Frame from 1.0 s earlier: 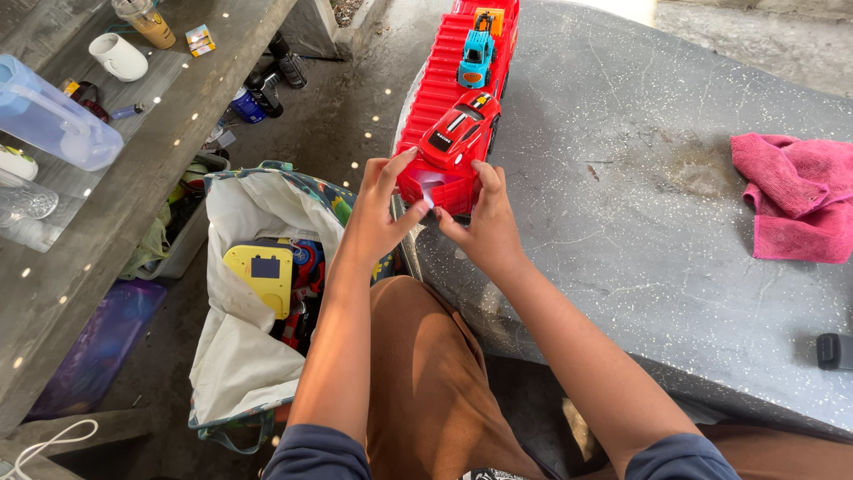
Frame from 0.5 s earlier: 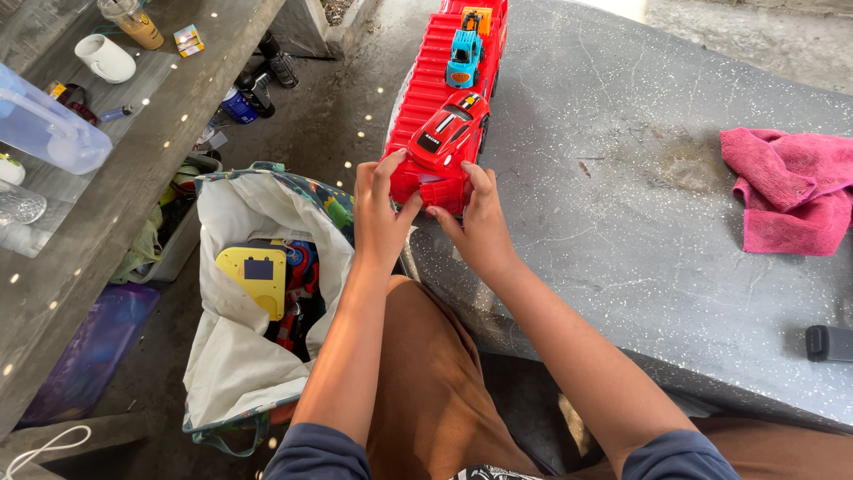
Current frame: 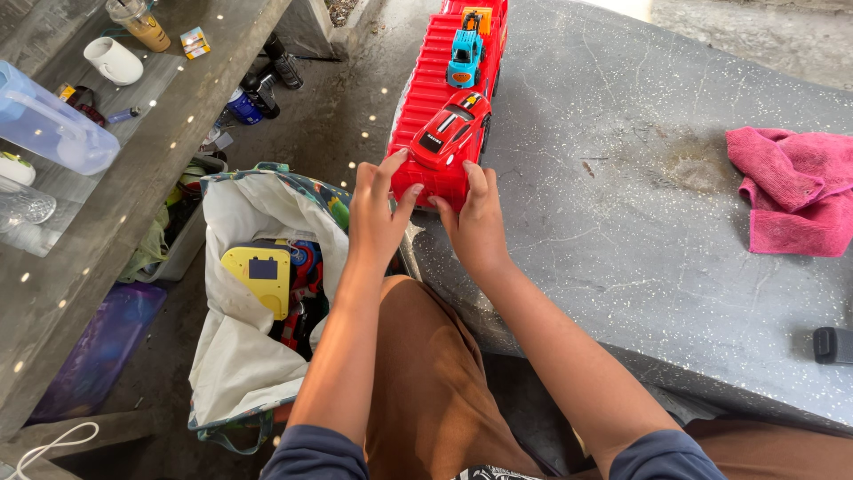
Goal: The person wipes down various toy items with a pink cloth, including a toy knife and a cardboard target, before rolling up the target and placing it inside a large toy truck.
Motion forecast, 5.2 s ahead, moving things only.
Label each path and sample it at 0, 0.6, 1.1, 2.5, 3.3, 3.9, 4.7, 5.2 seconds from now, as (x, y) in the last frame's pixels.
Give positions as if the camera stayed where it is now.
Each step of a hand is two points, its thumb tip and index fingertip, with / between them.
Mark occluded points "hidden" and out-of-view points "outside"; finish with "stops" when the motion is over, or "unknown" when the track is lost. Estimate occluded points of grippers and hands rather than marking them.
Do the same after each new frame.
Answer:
left hand: (421, 188)/(402, 151) (427, 187)/(401, 154) (432, 184)/(410, 153) (433, 202)/(410, 155) stops
right hand: (436, 198)/(468, 162) (437, 204)/(467, 161) (455, 202)/(474, 203) (461, 222)/(446, 181) (445, 227)/(428, 197) (448, 228)/(425, 200) (462, 244)/(445, 204) (453, 231)/(425, 196)

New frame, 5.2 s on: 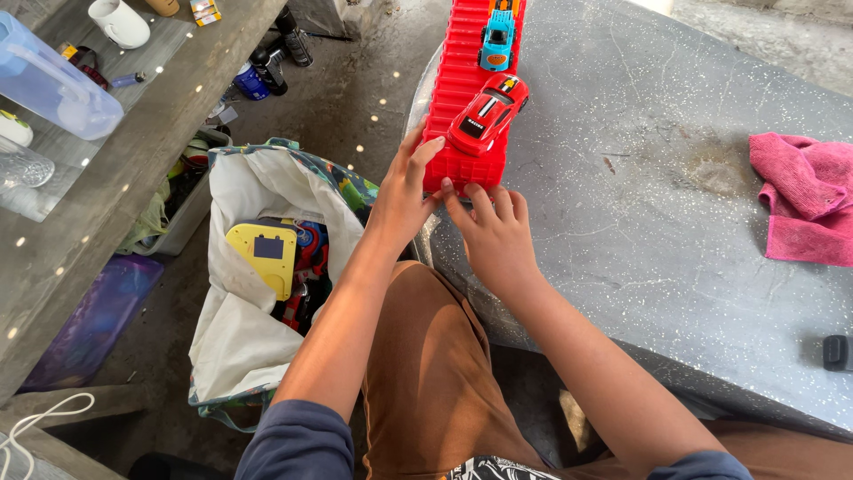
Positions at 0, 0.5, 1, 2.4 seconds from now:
left hand: (448, 189)/(438, 142) (464, 194)/(427, 135) (445, 175)/(413, 121) (467, 176)/(400, 123)
right hand: (470, 219)/(445, 181) (498, 230)/(490, 193) (487, 251)/(489, 213) (492, 245)/(491, 217)

